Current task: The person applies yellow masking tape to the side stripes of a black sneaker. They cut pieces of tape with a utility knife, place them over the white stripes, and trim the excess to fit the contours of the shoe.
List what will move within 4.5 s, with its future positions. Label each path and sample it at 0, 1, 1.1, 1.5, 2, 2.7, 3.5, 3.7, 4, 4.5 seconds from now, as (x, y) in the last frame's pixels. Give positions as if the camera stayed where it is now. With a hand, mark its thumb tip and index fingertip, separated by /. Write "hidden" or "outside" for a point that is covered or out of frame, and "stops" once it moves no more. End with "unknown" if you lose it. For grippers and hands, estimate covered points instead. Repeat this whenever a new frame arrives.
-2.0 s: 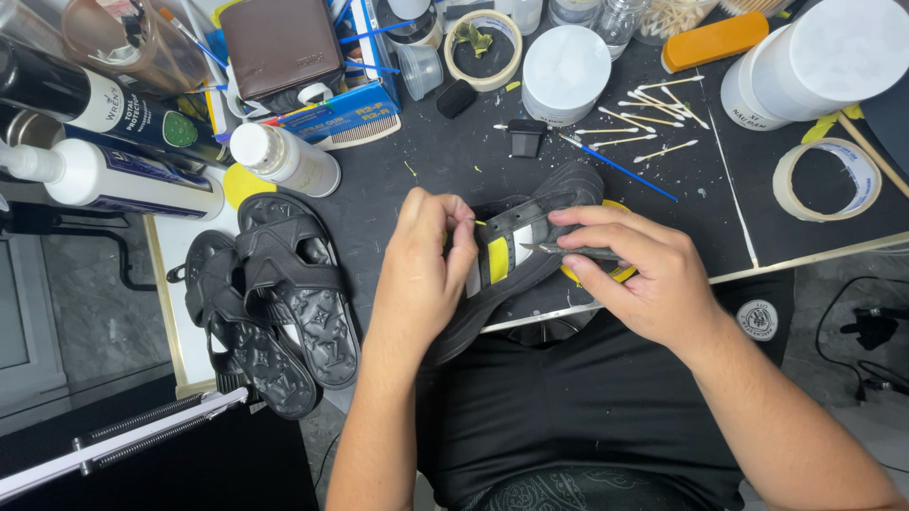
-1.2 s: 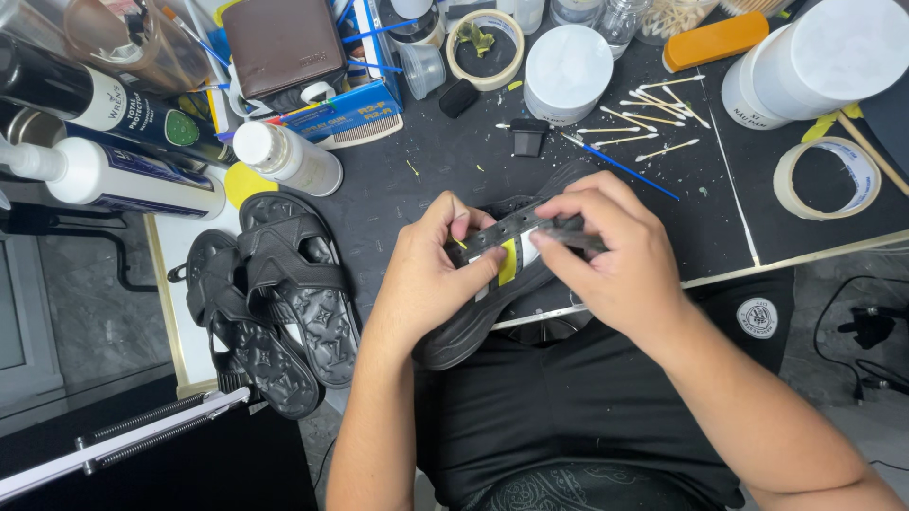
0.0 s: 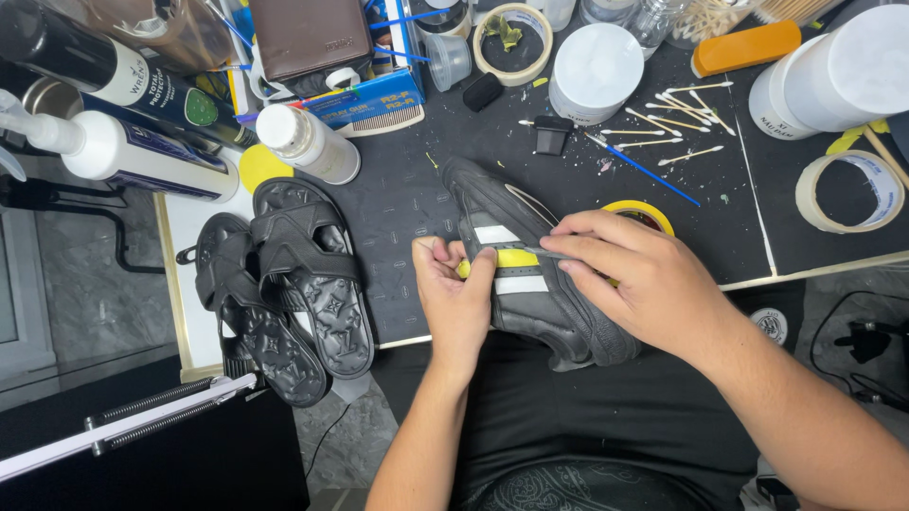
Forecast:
black sneaker with white stripes: (533, 270) (528, 250) (529, 252) (526, 248) (529, 255) stops
utility knife: (561, 255) (572, 239) (577, 241) (574, 242) (576, 243) (523, 247) (523, 244) (524, 243) (524, 244) (532, 244)
left hand: (491, 249)/(451, 252) (519, 256)/(470, 248) (508, 256)/(468, 248) (518, 254)/(466, 246) (494, 258)/(465, 251) (490, 258)/(493, 256) (476, 248)/(491, 245) stops
right hand: (566, 271)/(550, 244) (566, 246)/(562, 221) (568, 247)/(563, 222) (569, 247)/(563, 220) (570, 247)/(562, 222) (545, 266)/(528, 239) (547, 271)/(530, 239) (547, 271)/(527, 237) (549, 272)/(530, 235) (560, 273)/(541, 238)

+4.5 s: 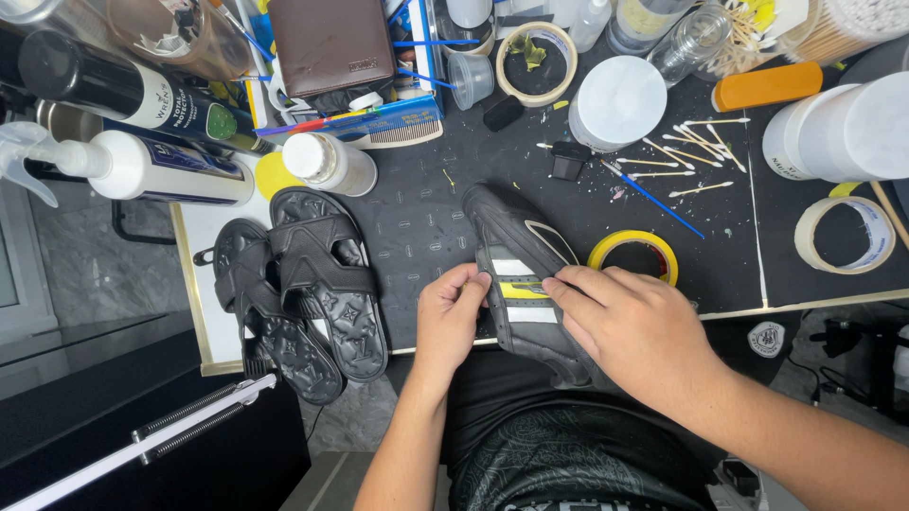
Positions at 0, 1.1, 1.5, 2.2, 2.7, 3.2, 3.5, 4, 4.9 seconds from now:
utility knife: (543, 290) (563, 293) (554, 290) (563, 289) (569, 289) (578, 294) (549, 292) (553, 284) (582, 279)
left hand: (485, 275)/(497, 274) (482, 274)/(494, 277) (485, 277)/(494, 284) (485, 277)/(489, 293) (485, 277)/(490, 289) (487, 279)/(492, 284) (489, 278)/(496, 279) (498, 275)/(506, 272) (517, 283)/(516, 273)
right hand: (567, 321)/(552, 286) (591, 313)/(580, 290) (575, 314)/(560, 287) (587, 314)/(575, 288) (595, 326)/(584, 290) (601, 323)/(593, 292) (569, 314)/(560, 291) (570, 305)/(557, 277) (575, 306)/(533, 267)

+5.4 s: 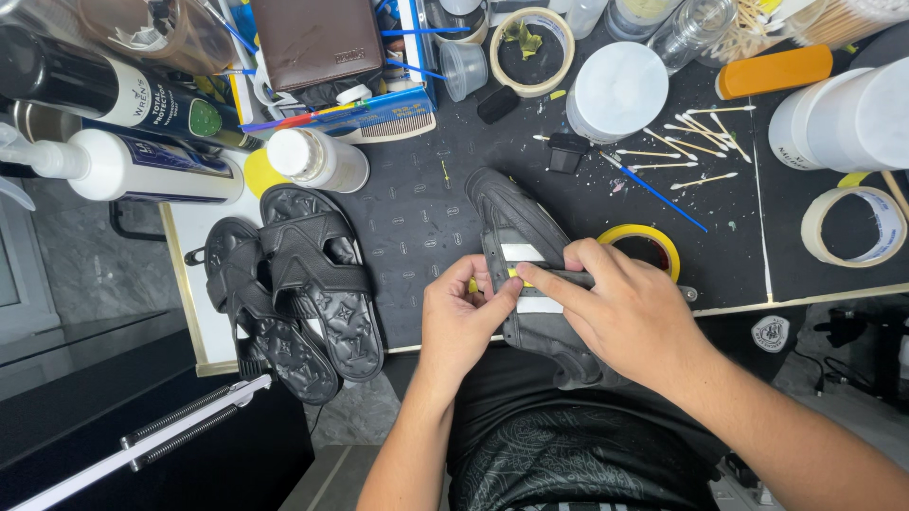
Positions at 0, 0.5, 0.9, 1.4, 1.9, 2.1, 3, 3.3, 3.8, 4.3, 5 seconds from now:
left hand: (517, 281)/(510, 277) (512, 280)/(509, 277) (504, 279)/(508, 270) (503, 277)/(506, 269) (518, 284)/(513, 272) (519, 285)/(513, 273) (521, 292)/(478, 293) (521, 291)/(478, 296) stops
right hand: (564, 302)/(524, 268) (565, 298)/(523, 262) (560, 297)/(530, 265) (583, 289)/(558, 255) (572, 307)/(549, 279) (572, 305)/(539, 273) (570, 307)/(532, 273) (572, 307)/(530, 273) (570, 298)/(537, 268) (569, 307)/(532, 275) (571, 307)/(529, 273)

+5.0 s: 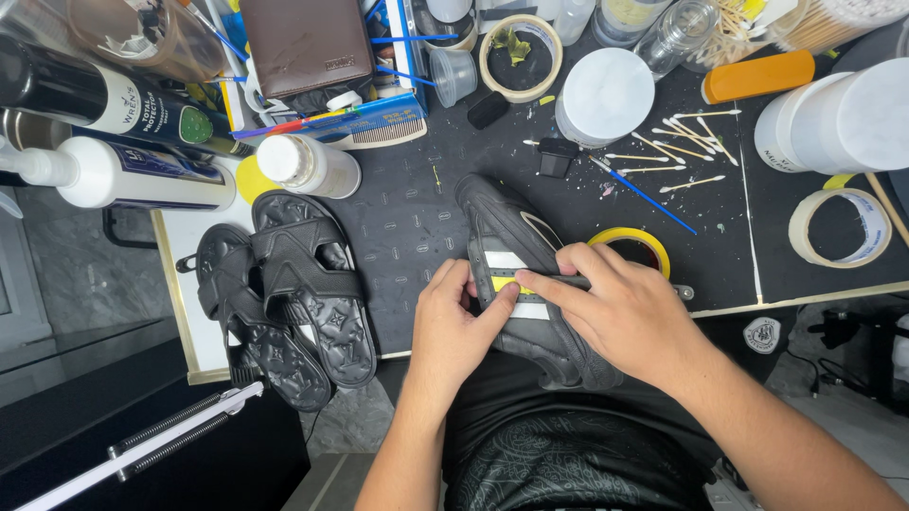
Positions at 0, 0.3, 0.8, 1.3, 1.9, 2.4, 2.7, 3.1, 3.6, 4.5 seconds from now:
utility knife: (575, 282) (576, 281) (575, 277) (594, 274) (583, 271) (569, 287) (560, 281) (546, 284) (557, 286) (569, 295)
left hand: (515, 290)/(474, 302) (513, 289)/(474, 301) (502, 287)/(465, 268) (504, 300)/(506, 284) (496, 300)/(489, 284) (523, 273)/(524, 260) (471, 278)/(467, 266) (515, 296)/(482, 278) (507, 296)/(475, 283) (506, 296)/(471, 287)
right hand: (563, 308)/(520, 274) (563, 305)/(520, 271) (581, 293)/(550, 264) (575, 287)/(573, 254) (547, 303)/(554, 247) (560, 297)/(549, 270) (570, 303)/(558, 279) (570, 317)/(552, 283) (565, 313)/(544, 286) (557, 318)/(536, 293)

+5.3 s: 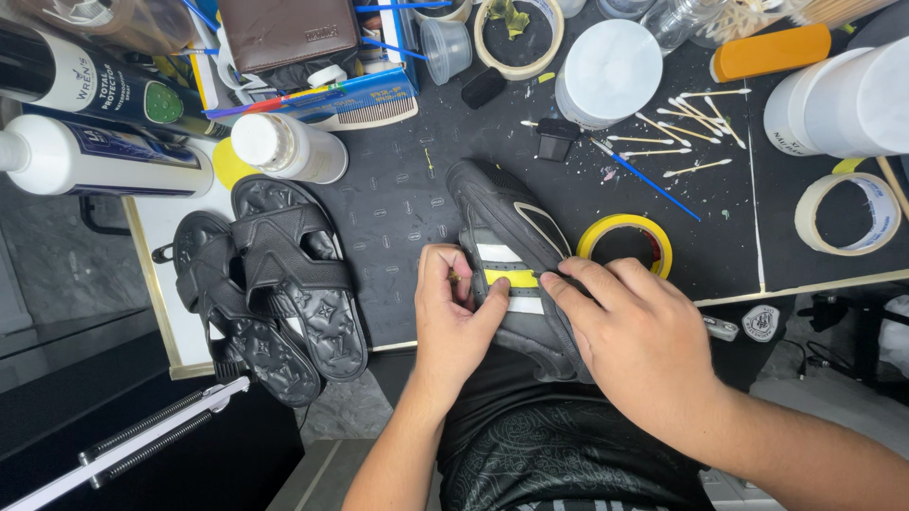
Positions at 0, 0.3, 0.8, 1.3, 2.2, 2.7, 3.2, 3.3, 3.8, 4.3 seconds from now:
black sneaker with white stripes: (517, 271) (517, 271) (518, 270) (522, 271) (531, 271) (521, 270) (534, 269) (534, 269) (509, 264) (475, 200)
utility knife: (604, 294) (580, 284) (593, 278) (592, 269) (584, 289) (579, 300) (633, 295) (658, 277) (681, 282) (739, 285)
yellow masking tape roll: (625, 251) (625, 251) (625, 251) (625, 251) (625, 251) (625, 251) (625, 251) (625, 251) (647, 233) (722, 222)
small yellow tape scrap: hidden hidden hidden hidden (477, 291) (472, 277) (466, 263) stops
left hand: (503, 283)/(467, 277) (502, 283)/(468, 276) (505, 283)/(468, 277) (504, 283)/(468, 276) (514, 281)/(506, 270) (425, 280)/(431, 254) (407, 253)/(402, 250) (398, 241)/(393, 244) (469, 273)/(473, 244) (561, 292)/(564, 272)
right hand: (570, 318)/(549, 279) (554, 304)/(537, 282) (552, 301)/(516, 268) (558, 290)/(515, 263) (570, 299)/(535, 269) (544, 303)/(534, 282) (595, 298)/(601, 265) (623, 280)/(625, 256) (647, 286)/(645, 263) (692, 277)/(704, 247)

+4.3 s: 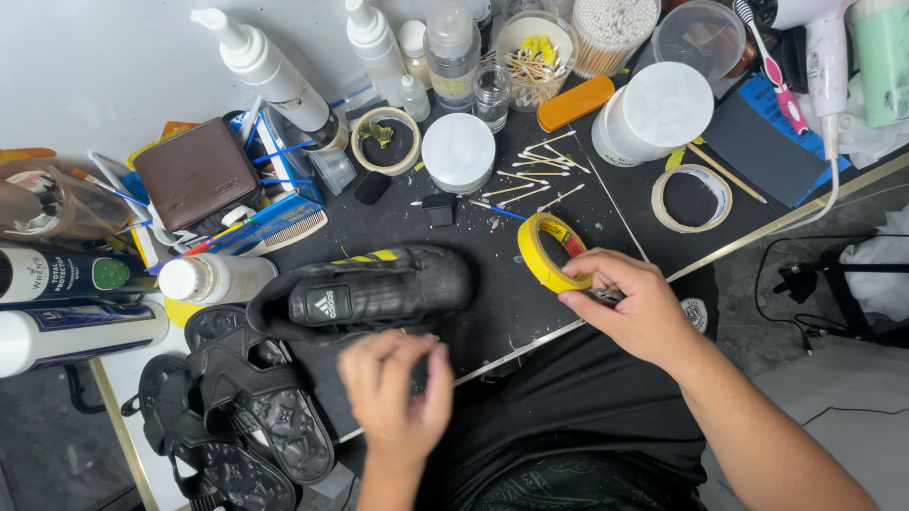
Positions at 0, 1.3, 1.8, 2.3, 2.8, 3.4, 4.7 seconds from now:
black sneaker with white stripes: (362, 292) (362, 292) (362, 292) (362, 292) (362, 292) (362, 292) (340, 304)
utility knife: (605, 295) (605, 319) (555, 323) (571, 315) (561, 313) (563, 317) (595, 256)
strip of yellow masking tape: hidden (519, 313) (522, 308) (532, 303) (520, 306) (505, 310) (480, 311)
left hand: (445, 347)/(434, 330) (504, 340)/(499, 330) (523, 343)/(517, 321) (531, 317)/(526, 310) (537, 312)/(532, 305) (496, 312)/(495, 313) (324, 337)/(306, 329)
right hand: (569, 300)/(567, 273) (605, 327)/(609, 300) (558, 338)/(554, 311) (562, 337)/(554, 309) (573, 331)/(563, 306) (576, 328)/(565, 305) (490, 311)/(482, 276)

